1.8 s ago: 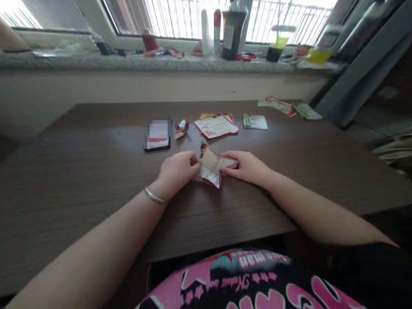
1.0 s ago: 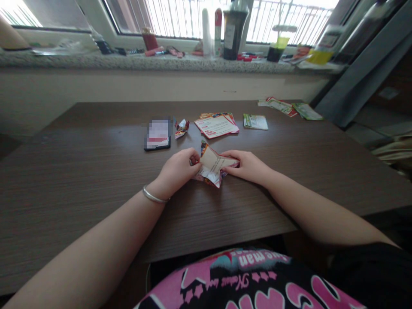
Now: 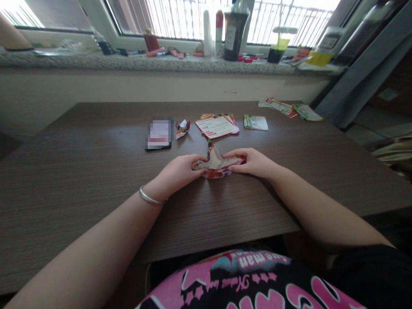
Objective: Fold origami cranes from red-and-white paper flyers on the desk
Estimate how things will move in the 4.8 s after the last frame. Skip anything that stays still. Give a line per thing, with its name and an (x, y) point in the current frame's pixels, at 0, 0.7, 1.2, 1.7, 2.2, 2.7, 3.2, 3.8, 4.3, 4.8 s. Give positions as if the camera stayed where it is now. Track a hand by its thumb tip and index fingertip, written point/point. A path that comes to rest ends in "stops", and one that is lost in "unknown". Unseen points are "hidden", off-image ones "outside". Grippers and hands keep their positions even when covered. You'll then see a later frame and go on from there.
partly folded red-and-white paper flyer: (216, 163) (217, 161) (215, 151) stops
left hand: (207, 171)/(207, 162) (208, 168)/(206, 162) (203, 149)/(198, 142) (213, 162)/(199, 135) (212, 157)/(201, 138) (213, 160)/(204, 140) (209, 157)/(208, 149) (209, 158)/(209, 155) (212, 161)/(216, 159) (216, 162)/(217, 157)
right hand: (228, 169)/(222, 159) (225, 167)/(224, 159) (225, 158)/(226, 154) (225, 159)/(225, 154) (227, 155)/(225, 151) (225, 154)/(225, 154) (225, 155)/(231, 155) (226, 154)/(233, 155) (224, 158)/(225, 159) (221, 155)/(225, 158)

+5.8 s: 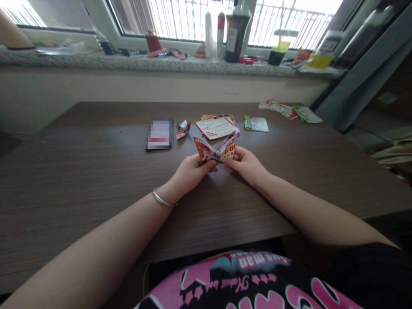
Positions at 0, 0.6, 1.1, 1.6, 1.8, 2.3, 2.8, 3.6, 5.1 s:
partly folded red-and-white paper flyer: (216, 151) (218, 144) (214, 147) (207, 148) (210, 150) (215, 153) (216, 155) (214, 151) (214, 151)
left hand: (218, 162)/(218, 163) (209, 150)/(212, 160) (207, 149)/(208, 151) (198, 146)/(197, 143) (203, 148)/(203, 146) (214, 157)/(213, 155) (216, 158)/(213, 157) (217, 164)/(214, 157) (213, 164)/(212, 163)
right hand: (220, 160)/(221, 156) (227, 151)/(229, 154) (227, 148)/(225, 148) (218, 147)/(218, 149) (221, 151)/(221, 153) (219, 155)/(220, 157) (217, 157)/(218, 158) (214, 164)/(219, 158) (215, 161)/(216, 161)

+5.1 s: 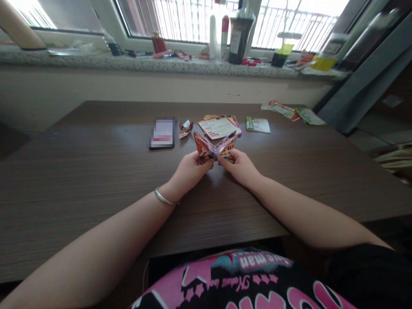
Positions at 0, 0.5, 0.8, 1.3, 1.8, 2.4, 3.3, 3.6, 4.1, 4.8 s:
partly folded red-and-white paper flyer: (216, 149) (216, 156) (216, 155) (216, 154) (216, 158) (217, 161) stops
right hand: (216, 159)/(217, 159) (218, 168)/(215, 165) (217, 166)/(214, 165) (221, 154)/(224, 155) (219, 155)/(221, 153) (219, 157)/(222, 154) (219, 163)/(220, 161) stops

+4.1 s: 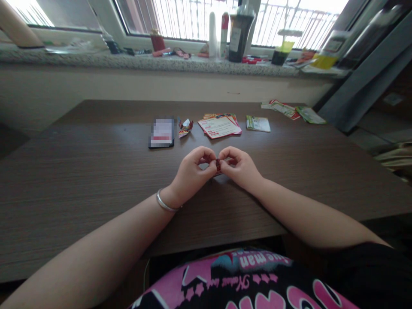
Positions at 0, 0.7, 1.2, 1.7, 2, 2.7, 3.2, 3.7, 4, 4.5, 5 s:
partly folded red-and-white paper flyer: (218, 165) (218, 164) (217, 163) (217, 157) (217, 154) (217, 153) (215, 155) (213, 158) (214, 159) (215, 161) (215, 165)
left hand: (216, 163)/(215, 163) (217, 164)/(217, 159) (219, 168)/(218, 157) (222, 165)/(220, 151) (220, 159)/(218, 156) (221, 159)/(221, 159) (220, 159)/(218, 154) (219, 158)/(215, 157) (215, 157)/(213, 152) (218, 159)/(215, 159) (216, 158)/(213, 160)
right hand: (219, 164)/(219, 163) (218, 163)/(219, 160) (214, 165)/(218, 161) (215, 161)/(219, 154) (213, 163)/(218, 160) stops

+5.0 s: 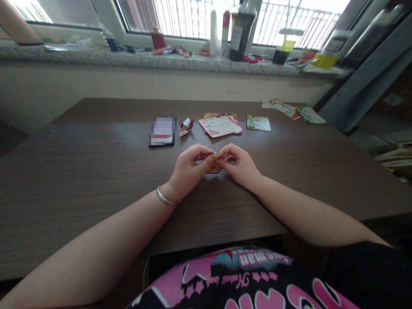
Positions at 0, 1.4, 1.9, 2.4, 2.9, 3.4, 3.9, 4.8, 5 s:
partly folded red-and-white paper flyer: (215, 164) (221, 159) (220, 159) (223, 160) (222, 158) (222, 156) (220, 162) (216, 164) (217, 164)
left hand: (217, 156)/(214, 158) (215, 175)/(225, 168) (215, 176)/(224, 170) (215, 176)/(225, 169) (215, 175)/(224, 168) (215, 170)/(218, 166) (212, 169)/(217, 155) (210, 164)/(211, 161) (211, 165)/(211, 163)
right hand: (215, 162)/(218, 159) (220, 160)/(221, 153) (218, 161)/(220, 150) (220, 149)/(225, 143) (219, 146)/(224, 145) (225, 157)/(229, 152) (220, 170)/(215, 156) (224, 164)/(221, 160) (222, 165)/(219, 159)

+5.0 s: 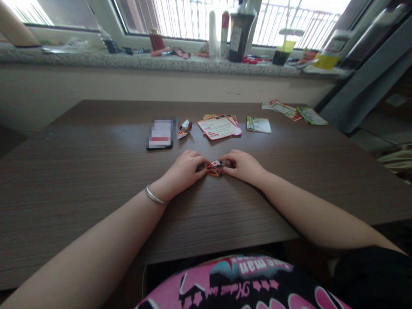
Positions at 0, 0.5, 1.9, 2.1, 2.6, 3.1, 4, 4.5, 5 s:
left hand: (209, 169)/(209, 167) (210, 171)/(209, 170) (199, 169)/(201, 168) (207, 171)/(205, 169) (205, 171)/(206, 169) (208, 165)/(211, 170) (208, 170)/(209, 170) (205, 169)/(209, 171) (204, 170)/(211, 171)
right hand: (221, 169)/(218, 163) (221, 171)/(221, 170) (230, 167)/(231, 169) (229, 167)/(230, 168) (224, 169)/(224, 166) (225, 169)/(221, 169) (222, 168)/(222, 168) (225, 166)/(223, 169) (226, 168)/(220, 163)

